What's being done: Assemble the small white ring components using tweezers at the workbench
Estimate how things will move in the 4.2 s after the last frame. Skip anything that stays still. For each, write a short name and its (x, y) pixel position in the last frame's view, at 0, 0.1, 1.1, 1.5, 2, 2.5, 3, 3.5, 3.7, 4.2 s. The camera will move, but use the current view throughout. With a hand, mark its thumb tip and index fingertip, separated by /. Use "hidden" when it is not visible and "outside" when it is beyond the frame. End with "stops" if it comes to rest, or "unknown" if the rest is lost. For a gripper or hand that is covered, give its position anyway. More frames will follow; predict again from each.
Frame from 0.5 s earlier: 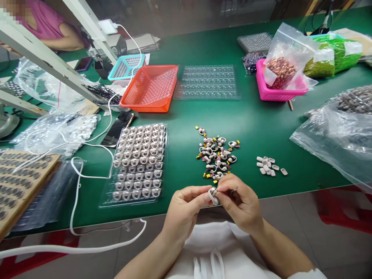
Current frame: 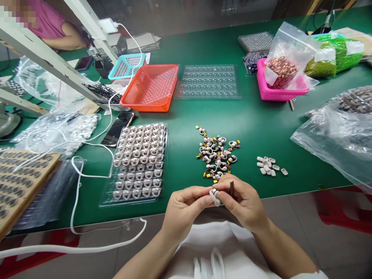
white ring-shaped earbud: (214, 197) (216, 195) (216, 201) (213, 199) (215, 194) (217, 196) (217, 197) (215, 197) (214, 199) (210, 212)
metal tweezers: (232, 188) (233, 186) (232, 193) (233, 201) (229, 209) (233, 218) (235, 215) (233, 214) (231, 215) (238, 207)
left hand: (214, 198)/(214, 192) (215, 200)/(214, 190) (212, 203)/(216, 194) (212, 194)/(211, 191) (213, 191)/(213, 188) (214, 194)/(213, 189) (214, 196)/(213, 191) (211, 199)/(212, 192) (212, 200)/(210, 194) (209, 209)/(207, 200)
right hand: (220, 192)/(214, 191) (220, 192)/(214, 190) (218, 198)/(213, 193) (219, 196)/(215, 193) (217, 197)/(216, 189) (218, 200)/(217, 192) (218, 200)/(217, 192) (217, 200)/(216, 192) (218, 202)/(214, 194) (219, 212)/(213, 203)

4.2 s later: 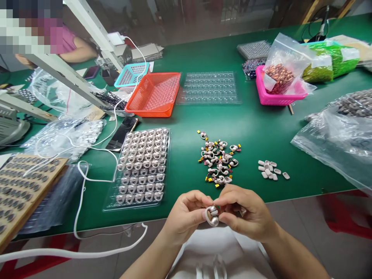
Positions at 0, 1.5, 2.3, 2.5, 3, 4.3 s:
white ring-shaped earbud: (212, 216) (214, 226) (228, 221) (226, 220) (211, 200) hidden
metal tweezers: (239, 211) (230, 220) (249, 217) (247, 217) (221, 204) hidden
left hand: (212, 213)/(209, 204) (219, 223)/(216, 199) (231, 228)/(228, 199) (227, 224)/(225, 197) (214, 211)/(212, 204) (101, 184)/(117, 178)
right hand: (222, 216)/(215, 206) (219, 223)/(209, 226) (222, 223)/(217, 219) (219, 220)/(214, 216) (215, 201)/(209, 194) (218, 202)/(210, 196)

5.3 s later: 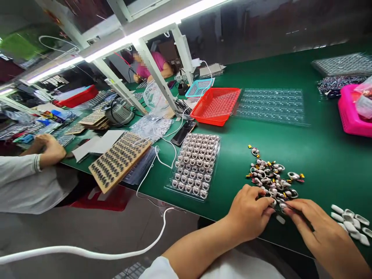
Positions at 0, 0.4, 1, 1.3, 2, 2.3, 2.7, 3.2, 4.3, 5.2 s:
white ring-shaped earbud with yellow battery: (282, 205) (289, 202) (276, 210) (272, 217) (271, 226) (276, 245) (274, 244) (264, 219) (266, 220) (267, 222)
metal tweezers: hidden (307, 204) (293, 210) (292, 217) (292, 226) (304, 259) (296, 251) (306, 244) (299, 242) (300, 239)
left hand: (274, 211)/(274, 203) (272, 209)/(273, 201) (271, 222)/(276, 204) (266, 225)/(268, 219) (263, 221)/(267, 224) (265, 222)/(269, 224) (273, 246)/(272, 238) (269, 218)/(267, 214) (266, 219)/(272, 216) (277, 223)/(268, 219)
right hand: (290, 215)/(285, 207) (297, 206)/(295, 203) (283, 212)/(276, 207) (279, 218)/(275, 210) (279, 228)/(272, 219) (291, 248)/(277, 241) (283, 240)/(269, 241) (275, 228)/(282, 222) (276, 229)/(275, 226) (280, 231)/(277, 229)

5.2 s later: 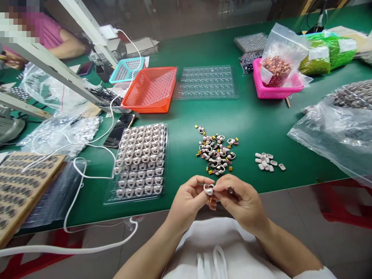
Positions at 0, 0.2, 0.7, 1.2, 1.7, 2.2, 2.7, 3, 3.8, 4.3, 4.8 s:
white ring-shaped earbud with yellow battery: (209, 190) (208, 191) (207, 191) (207, 194) (209, 197) (209, 188) (208, 184) (210, 182) (209, 185) (206, 185) (205, 184)
metal tweezers: (231, 191) (230, 195) (225, 188) (223, 190) (221, 195) (223, 186) (221, 183) (218, 180) stops
left hand: (215, 187)/(212, 186) (216, 188)/(213, 188) (214, 189)/(211, 186) (215, 192)/(214, 191) (217, 198)/(214, 197) (211, 187)/(212, 185) (208, 184)/(203, 182) (209, 191)/(205, 181) (205, 190)/(209, 187) stops
right hand: (219, 192)/(214, 192) (220, 195)/(211, 194) (217, 192)/(210, 193) (217, 196)/(208, 197) (218, 199)/(213, 203) (211, 191)/(214, 195) (209, 185)/(214, 192) (210, 183)/(214, 189) (210, 186)/(214, 192) (209, 186)/(214, 192) (207, 185)/(210, 191)

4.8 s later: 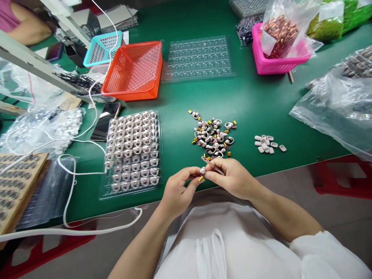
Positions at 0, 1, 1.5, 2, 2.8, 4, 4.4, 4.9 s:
white ring-shaped earbud with yellow battery: (202, 172) (203, 174) (201, 179) (198, 176) (200, 179) (200, 183) stops
metal tweezers: (214, 167) (220, 184) (206, 197) (247, 166) (249, 178) (245, 180) (241, 179) (238, 172)
right hand: (204, 173)/(208, 178) (213, 179)/(204, 181) (211, 189)/(200, 186) (236, 166)/(221, 166) (232, 183)/(227, 175) (225, 185)/(222, 179) (224, 184)/(219, 180) (224, 175)/(215, 176)

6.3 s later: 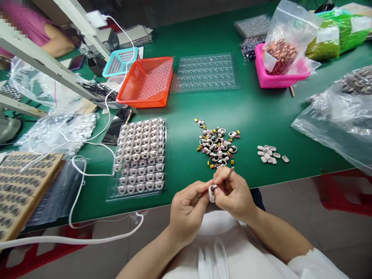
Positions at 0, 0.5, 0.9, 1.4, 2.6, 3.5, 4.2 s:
white ring-shaped earbud with yellow battery: (212, 193) (210, 190) (206, 185) (208, 185) (211, 189) (212, 189) (202, 188)
metal tweezers: (228, 177) (223, 174) (224, 176) (223, 183) (224, 176) (226, 176) (234, 173)
left hand: (212, 192)/(219, 185) (210, 187)/(213, 180) (206, 185)/(208, 179) (207, 183)/(209, 178) (207, 190)/(213, 184) (210, 189)/(211, 184) (205, 186)/(206, 186)
right hand: (214, 189)/(220, 189) (213, 188)/(217, 186) (213, 191)/(214, 190) (214, 185)/(213, 187) (213, 185)/(215, 190) (214, 186)/(216, 188) (222, 178)/(213, 185)

